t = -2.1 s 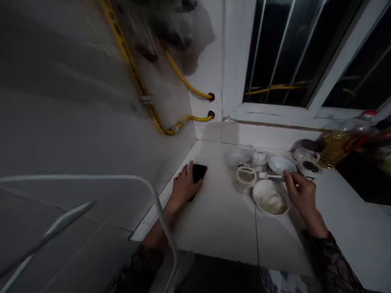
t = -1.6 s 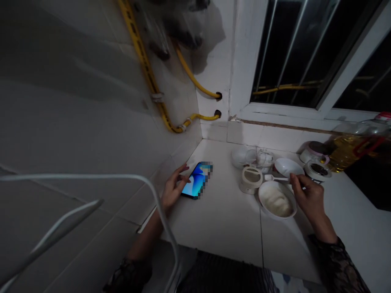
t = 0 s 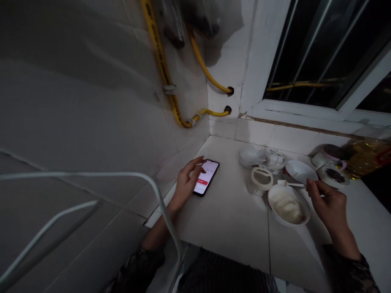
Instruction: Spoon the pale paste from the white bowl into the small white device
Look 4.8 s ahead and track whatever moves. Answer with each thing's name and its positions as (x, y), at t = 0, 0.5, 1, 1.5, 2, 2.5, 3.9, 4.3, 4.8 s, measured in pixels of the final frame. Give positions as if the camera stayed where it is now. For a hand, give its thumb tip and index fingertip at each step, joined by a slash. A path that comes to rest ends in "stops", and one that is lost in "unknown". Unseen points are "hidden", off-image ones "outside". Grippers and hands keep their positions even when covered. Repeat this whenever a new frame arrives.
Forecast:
small white plastic spoon: (291, 185) (289, 195) (281, 201) (292, 202) (292, 199) (294, 192) (289, 185) (268, 180) (298, 197)
left hand: (202, 165)/(206, 158) (262, 185)/(256, 163) (261, 190)/(257, 167) (260, 189)/(256, 167) (260, 186)/(256, 167) stops
right hand: (307, 182)/(308, 194) (294, 188)/(296, 198) (283, 195)/(288, 206) (295, 190)/(308, 204) (296, 186)/(305, 199) (299, 182)/(308, 197) (301, 174)/(304, 190) (276, 178)/(278, 186) (305, 186)/(316, 201)

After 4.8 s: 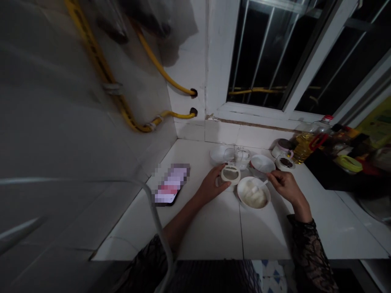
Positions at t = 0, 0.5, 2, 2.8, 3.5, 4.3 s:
small white plastic spoon: (262, 185) (252, 189) (258, 182) (255, 185) (259, 182) (237, 175)
right hand: (266, 175)/(275, 185) (251, 184)/(259, 195) (261, 174)/(268, 184) (256, 177)/(260, 187) (261, 172)/(268, 183) (245, 170)/(246, 178)

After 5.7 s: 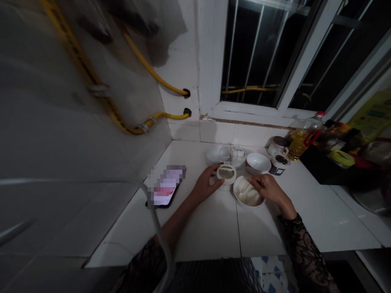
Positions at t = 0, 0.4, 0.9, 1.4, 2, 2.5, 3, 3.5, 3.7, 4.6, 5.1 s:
small white plastic spoon: (248, 189) (253, 183) (251, 173) (244, 171) (250, 184) (248, 187) (253, 181) (254, 182) (254, 179) (252, 175) (249, 183)
right hand: (248, 179)/(257, 190) (255, 172)/(263, 183) (257, 163)/(263, 174) (252, 165)/(254, 174) (251, 175)/(255, 182) (247, 179)/(253, 189) (255, 171)/(265, 182) (255, 170)/(264, 181) (257, 168)/(263, 179) (257, 166)/(262, 178) (247, 174)/(253, 185)

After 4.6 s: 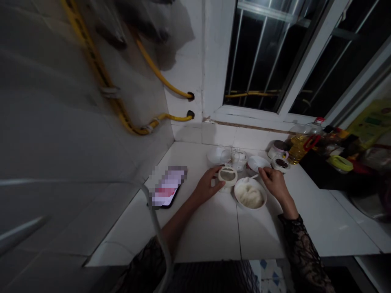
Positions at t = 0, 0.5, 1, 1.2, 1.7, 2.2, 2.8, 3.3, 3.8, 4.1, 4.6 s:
small white plastic spoon: (252, 177) (249, 185) (254, 183) (254, 183) (246, 170) (252, 178) (253, 185) (255, 181) (250, 173) (234, 176) (251, 182)
right hand: (258, 169)/(263, 181) (247, 177)/(254, 188) (254, 173)/(263, 184) (256, 172)/(262, 183) (256, 163)/(257, 178) (258, 169)/(264, 181) (254, 174)/(263, 185) (257, 172)/(265, 182) (257, 164)/(261, 177) (241, 171)/(243, 179) (254, 173)/(258, 183)

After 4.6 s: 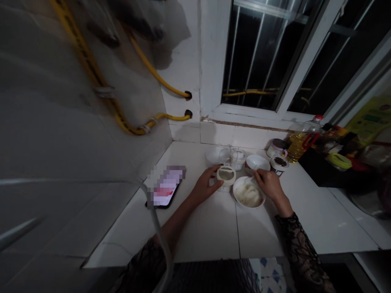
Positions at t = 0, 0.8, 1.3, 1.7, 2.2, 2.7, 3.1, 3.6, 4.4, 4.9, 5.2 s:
small white plastic spoon: (250, 181) (249, 186) (253, 180) (242, 168) (250, 176) (247, 186) (248, 186) (252, 183) (252, 177) (231, 175) (248, 178)
right hand: (253, 172)/(257, 182) (249, 174)/(259, 185) (254, 172)/(261, 181) (251, 162)/(253, 175) (257, 167)/(261, 180) (247, 177)/(251, 186) (250, 174)/(259, 185) (254, 171)/(261, 182) (256, 167)/(262, 178) (236, 171)/(239, 179) (253, 169)/(259, 181)

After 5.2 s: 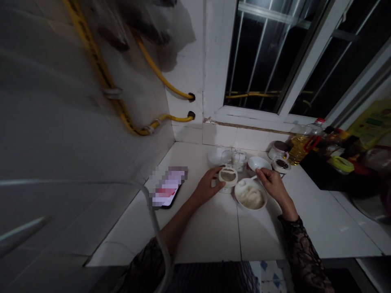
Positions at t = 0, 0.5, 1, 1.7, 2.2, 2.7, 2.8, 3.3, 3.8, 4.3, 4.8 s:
small white plastic spoon: (250, 180) (249, 190) (254, 185) (253, 177) (239, 174) (248, 189) (248, 189) (253, 185) (254, 182) (233, 176) (251, 185)
right hand: (255, 170)/(261, 183) (250, 180)/(260, 190) (255, 174)/(263, 186) (257, 167)/(262, 180) (248, 171)/(251, 181) (247, 179)/(254, 189) (246, 180)/(254, 190) (254, 173)/(262, 186) (256, 173)/(262, 184) (238, 173)/(241, 182) (252, 175)/(258, 187)

